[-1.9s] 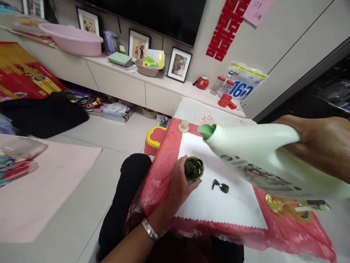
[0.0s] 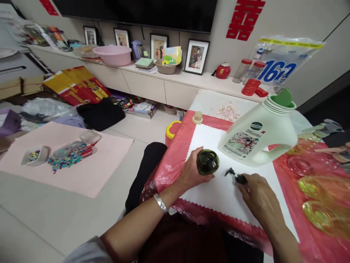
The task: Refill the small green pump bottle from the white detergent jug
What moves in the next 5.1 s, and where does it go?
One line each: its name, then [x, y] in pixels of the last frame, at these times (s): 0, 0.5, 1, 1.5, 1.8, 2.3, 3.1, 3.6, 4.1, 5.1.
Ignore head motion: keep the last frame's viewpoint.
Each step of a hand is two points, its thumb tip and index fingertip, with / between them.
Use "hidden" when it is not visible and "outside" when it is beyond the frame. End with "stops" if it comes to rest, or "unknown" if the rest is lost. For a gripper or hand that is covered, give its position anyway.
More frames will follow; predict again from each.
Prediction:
dark green pump head with tube: [238, 178] [284, 149] [226, 146] [215, 151] stops
left hand: [212, 177]/[201, 147] [214, 178]/[203, 146] [215, 177]/[203, 146] [214, 177]/[203, 146] [214, 177]/[203, 146] [212, 180]/[203, 146] [215, 172]/[204, 143] [213, 173]/[209, 149] [214, 174]/[210, 148] [213, 173]/[206, 146]
right hand: [240, 181]/[240, 178] [262, 154]/[275, 143] [217, 153]/[221, 148] [209, 156]/[212, 155] [210, 156]/[213, 144] [210, 154]/[210, 147] [210, 156]/[209, 148] [206, 158]/[210, 150] [210, 157]/[213, 149] [207, 158]/[232, 135]

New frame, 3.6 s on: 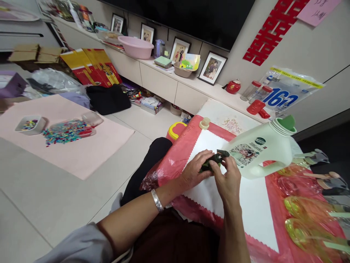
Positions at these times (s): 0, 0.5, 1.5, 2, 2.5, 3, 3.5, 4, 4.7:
right hand: [212, 160]/[216, 155] [216, 161]/[219, 154] [214, 161]/[237, 146] [214, 162]/[237, 145] [216, 162]/[237, 145] [215, 162]/[236, 145] [210, 159]/[231, 145] [212, 160]/[233, 146] [211, 161]/[223, 149]

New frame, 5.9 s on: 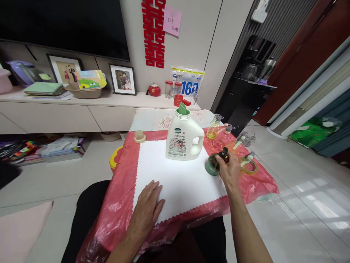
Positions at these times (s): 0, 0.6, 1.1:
right hand: [219, 154]/[222, 156] [214, 162]/[227, 151] [212, 170]/[228, 162]

